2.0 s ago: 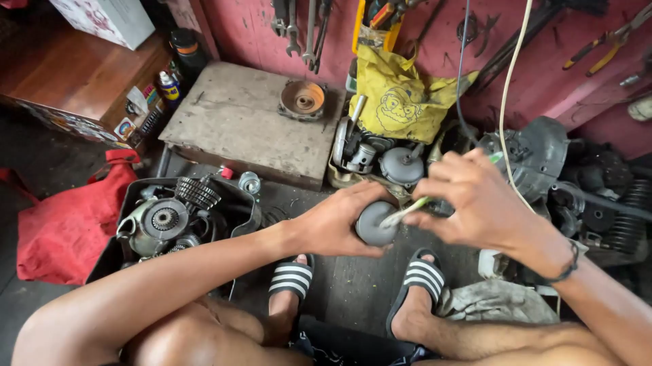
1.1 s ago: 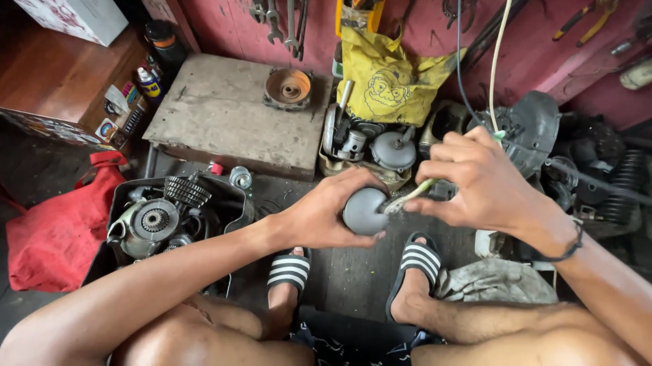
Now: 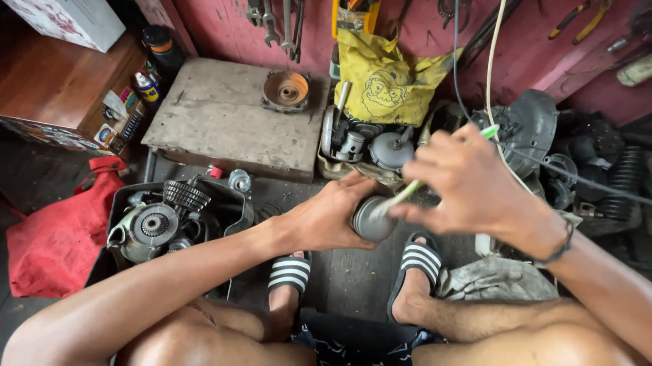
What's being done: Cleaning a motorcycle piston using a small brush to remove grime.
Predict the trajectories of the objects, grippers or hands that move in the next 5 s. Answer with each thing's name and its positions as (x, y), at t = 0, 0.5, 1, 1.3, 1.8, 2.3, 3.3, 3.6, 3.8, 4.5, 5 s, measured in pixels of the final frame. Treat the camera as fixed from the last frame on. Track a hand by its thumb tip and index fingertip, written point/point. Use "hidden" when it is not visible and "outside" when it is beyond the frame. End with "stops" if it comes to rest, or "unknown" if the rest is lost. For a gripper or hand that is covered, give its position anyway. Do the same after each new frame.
green and white toothbrush: (418, 184) (412, 191) (406, 204) (408, 199) (407, 202) (415, 192) (414, 191) (411, 192) (414, 196) (425, 181) (419, 199)
right hand: (389, 214)/(418, 182) (380, 224)/(415, 192) (374, 231)/(407, 200) (377, 230)/(404, 197) (378, 232)/(407, 203) (381, 222)/(411, 195) (381, 218)/(409, 192) (381, 221)/(410, 194) (381, 221)/(409, 193) (392, 211)/(422, 183) (389, 229)/(418, 197)

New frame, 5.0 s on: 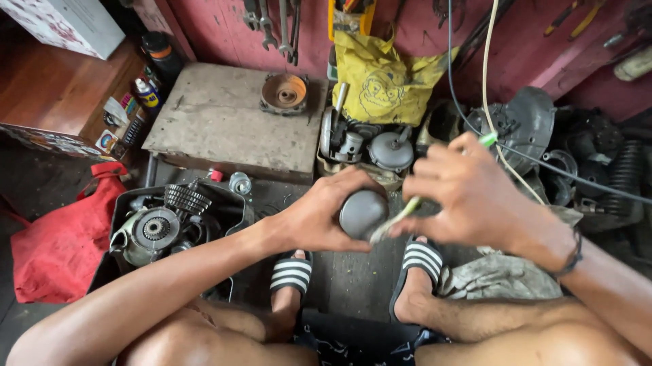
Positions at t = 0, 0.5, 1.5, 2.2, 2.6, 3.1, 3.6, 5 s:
gray metal piston: (363, 215) (364, 223) (373, 218) (372, 215) (372, 208) (372, 210) (373, 212) (369, 202)
green and white toothbrush: (418, 200) (423, 201) (437, 176) (420, 192) (427, 179) (415, 191) (428, 182) (425, 195)
left hand: (366, 244)/(380, 199) (368, 250)/(385, 208) (368, 243)/(387, 190) (378, 230)/(390, 191) (377, 226)/(386, 179) (385, 220)/(388, 185) (381, 223)/(389, 182) (373, 226)/(384, 178)
right hand: (388, 231)/(416, 199) (393, 229)/(422, 200) (406, 202)/(434, 180) (386, 219)/(414, 193) (393, 205)/(424, 181) (382, 218)/(410, 193) (393, 206)/(424, 181) (392, 219)/(420, 193)

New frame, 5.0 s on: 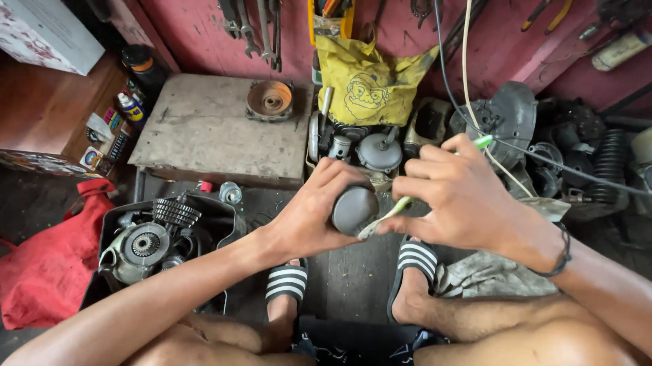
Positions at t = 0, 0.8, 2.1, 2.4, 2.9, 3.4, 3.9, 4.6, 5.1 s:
green and white toothbrush: (410, 199) (415, 196) (413, 189) (409, 195) (416, 180) (415, 177) (411, 178) (399, 193) (404, 192)
left hand: (361, 233)/(368, 184) (363, 230)/(366, 184) (369, 234)/(369, 184) (367, 235)/(370, 184) (368, 226)/(366, 178) (372, 222)/(369, 179) (374, 229)/(369, 183) stops
right hand: (378, 225)/(404, 198) (382, 226)/(409, 197) (388, 212)/(412, 191) (378, 223)/(401, 196) (389, 207)/(413, 185) (385, 203)/(410, 183) (380, 208)/(405, 182) (369, 224)/(393, 196) (371, 226)/(396, 197)

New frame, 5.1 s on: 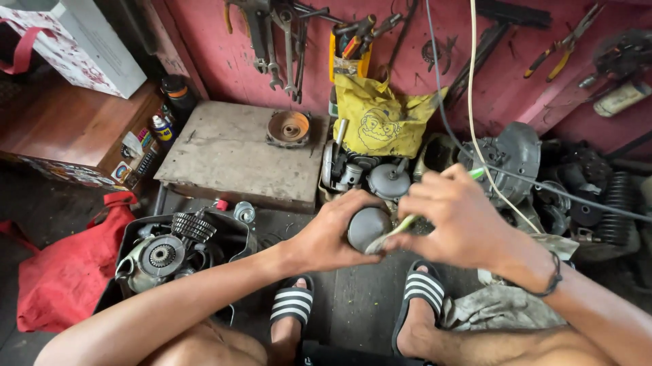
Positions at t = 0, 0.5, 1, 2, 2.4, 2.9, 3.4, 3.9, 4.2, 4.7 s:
gray metal piston: (369, 230) (365, 229) (369, 230) (368, 242) (377, 247) (383, 225) (388, 224) (391, 242) (387, 252) (387, 234)
green and white toothbrush: (414, 218) (413, 212) (426, 212) (430, 216) (427, 226) (421, 201) (425, 198) (426, 205) stops
left hand: (381, 255)/(384, 206) (380, 253)/(382, 206) (387, 255)/(385, 206) (390, 265)/(380, 210) (394, 276)/(387, 220) (396, 252)/(397, 203) (410, 244)/(398, 201) (411, 263)/(397, 219) (410, 263)/(393, 227) (389, 260)/(400, 211)
right hand: (381, 246)/(406, 223) (384, 234)/(406, 217) (397, 238)/(419, 219) (405, 253)/(422, 222) (403, 264)/(419, 232) (398, 232)/(414, 206) (400, 228)/(416, 196) (402, 239)/(420, 206) (404, 244)/(418, 207) (409, 246)/(423, 208)

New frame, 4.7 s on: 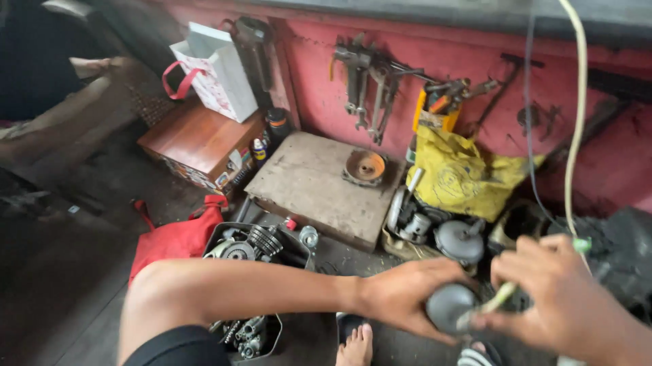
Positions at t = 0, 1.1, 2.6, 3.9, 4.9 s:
gray metal piston: (451, 308) (431, 293) (440, 277) stops
green and white toothbrush: (508, 289) (465, 302) (468, 306) (468, 295) (473, 284)
left hand: (449, 336)/(470, 288) (448, 321)/(450, 277) (449, 303)/(459, 255) stops
right hand: (475, 327)/(497, 288) (491, 319)/(479, 292) (480, 326)/(486, 318) (493, 328)/(478, 304) (497, 313)/(480, 283)

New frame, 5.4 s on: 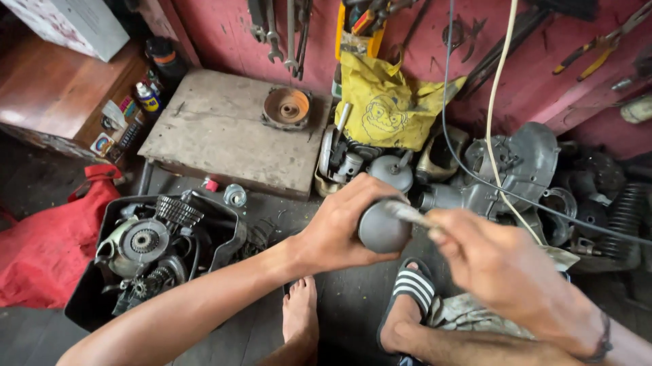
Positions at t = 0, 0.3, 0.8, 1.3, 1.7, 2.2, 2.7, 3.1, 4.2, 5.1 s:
gray metal piston: (384, 227) (384, 226) (384, 228) (382, 226) (383, 226) (380, 225) (379, 218) (379, 217) (373, 223) (370, 219)
green and white toothbrush: (421, 220) (422, 226) (423, 230) (420, 229) (419, 228) (422, 219) (421, 215) (414, 221) (407, 231) (405, 217)
left hand: (394, 245)/(399, 200) (397, 242)/(401, 200) (399, 242)/(403, 203) (396, 242)/(399, 199) (397, 245)/(400, 198) (393, 246)/(396, 198) (391, 242)/(392, 190) (390, 239)/(394, 189) (379, 246)/(381, 193) (383, 237)/(385, 195)
right hand: (442, 244)/(429, 217) (445, 245)/(429, 222) (449, 247)/(432, 225) (444, 248)/(428, 225) (447, 253)/(429, 225) (444, 244)/(432, 221) (442, 238)/(433, 213) (434, 250)/(419, 226) (430, 249)/(414, 230) (424, 248)/(406, 225)

